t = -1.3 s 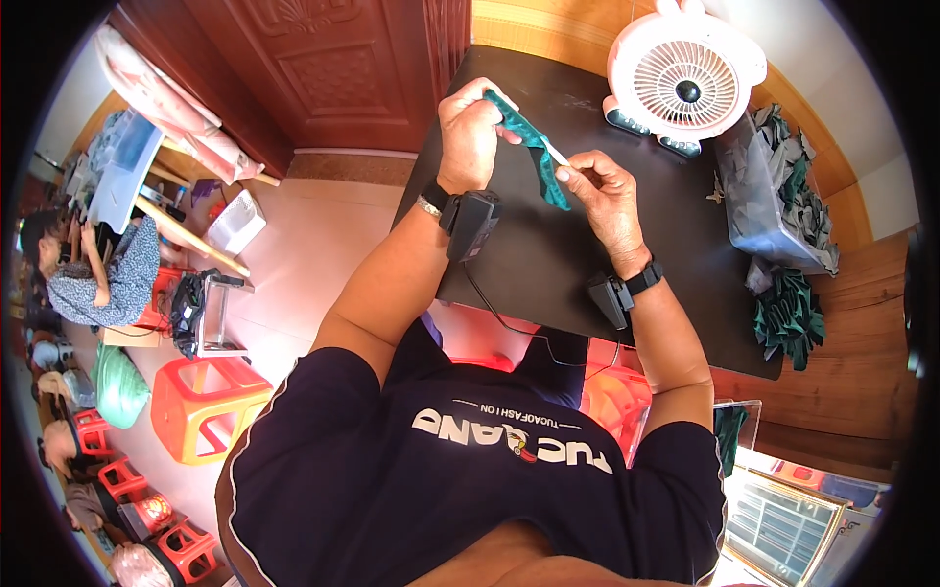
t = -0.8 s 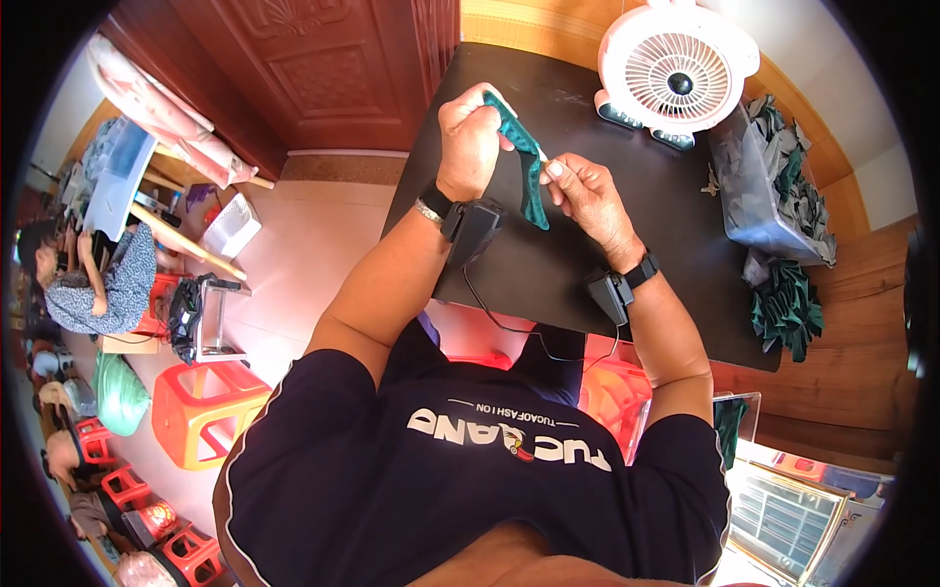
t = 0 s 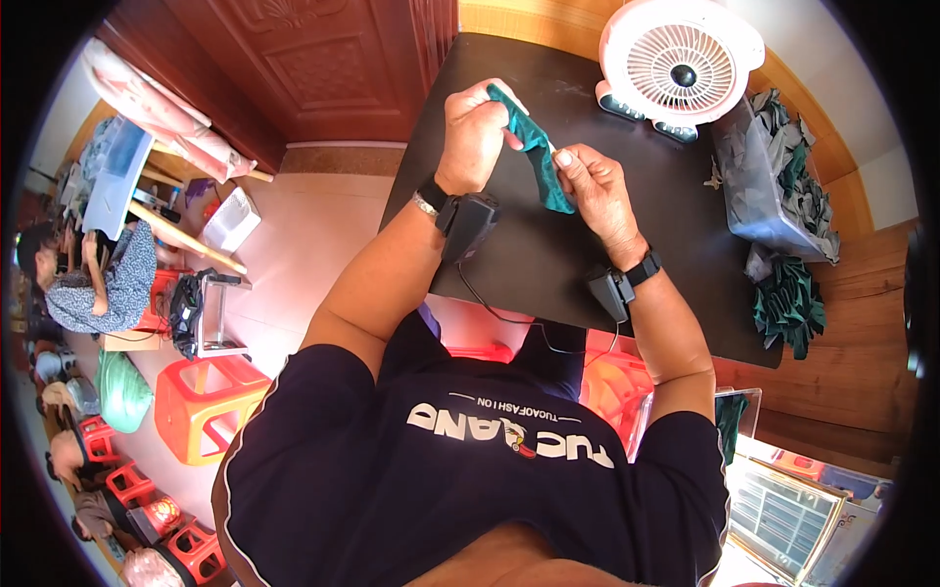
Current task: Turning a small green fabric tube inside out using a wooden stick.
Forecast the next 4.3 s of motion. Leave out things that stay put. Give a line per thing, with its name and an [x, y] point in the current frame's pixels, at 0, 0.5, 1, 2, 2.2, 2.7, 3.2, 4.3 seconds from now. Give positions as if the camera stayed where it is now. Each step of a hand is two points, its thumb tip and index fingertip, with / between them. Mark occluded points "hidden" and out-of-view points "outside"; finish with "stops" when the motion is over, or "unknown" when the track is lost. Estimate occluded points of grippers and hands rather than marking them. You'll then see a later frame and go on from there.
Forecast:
green velvet fabric tube: [536, 147] [537, 141] [549, 138] [477, 244] [475, 267] [496, 268] [472, 287] [464, 234]
thin wooden stick: [554, 151] [556, 145] [568, 153] [515, 250] [515, 270] [525, 283] [492, 317] [557, 285]
left hand: [501, 112]/[517, 115] [506, 114]/[521, 116] [509, 111]/[542, 88] [407, 204]/[461, 191] [408, 228]/[463, 214] [440, 227]/[471, 218] [440, 224]/[471, 222] [393, 163]/[421, 151]
right hand: [557, 155]/[553, 172] [561, 152]/[558, 158] [573, 151]/[560, 161] [521, 251]/[530, 242] [523, 267]/[531, 259] [523, 283]/[528, 279] [501, 306]/[486, 316] [529, 289]/[524, 248]

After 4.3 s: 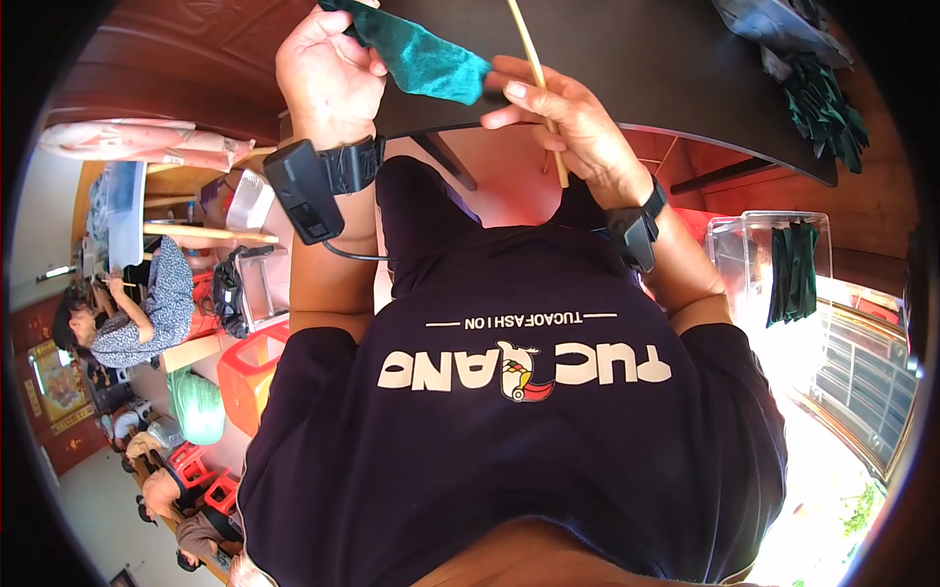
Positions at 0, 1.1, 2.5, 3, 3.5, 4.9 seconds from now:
green velvet fabric tube: [420, 59] [463, 78] [468, 71] [459, 72] [461, 72] [517, 104]
thin wooden stick: [535, 66] [585, 23] [583, 22] [596, 16] [612, 25] [612, 25]
left hand: [324, 23]/[346, 5] [452, 72]/[475, 76] [406, 68]/[405, 50] [413, 109]/[411, 75] [443, 142]/[443, 88] [408, 158]/[403, 112]
right hand: [511, 89]/[500, 67] [520, 72]/[517, 48] [571, 23]/[582, 16] [586, 37]/[589, 2] [477, 124]/[486, 52] [566, 130]/[557, 81]

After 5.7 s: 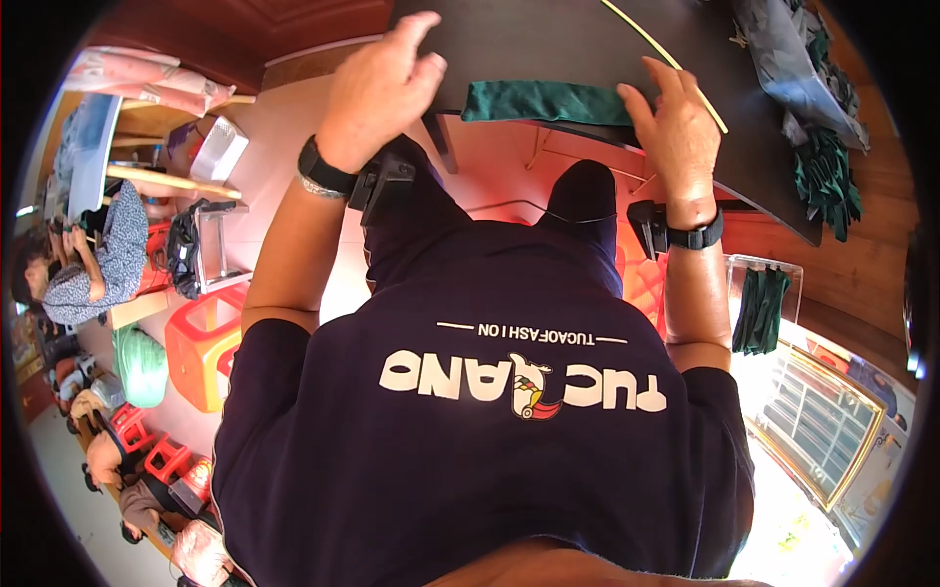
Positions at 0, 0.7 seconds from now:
green velvet fabric tube: [551, 101] [587, 100]
left hand: [433, 58]/[431, 30] [500, 147]/[508, 91]
right hand: [628, 91]/[640, 74] [498, 161]/[501, 82]

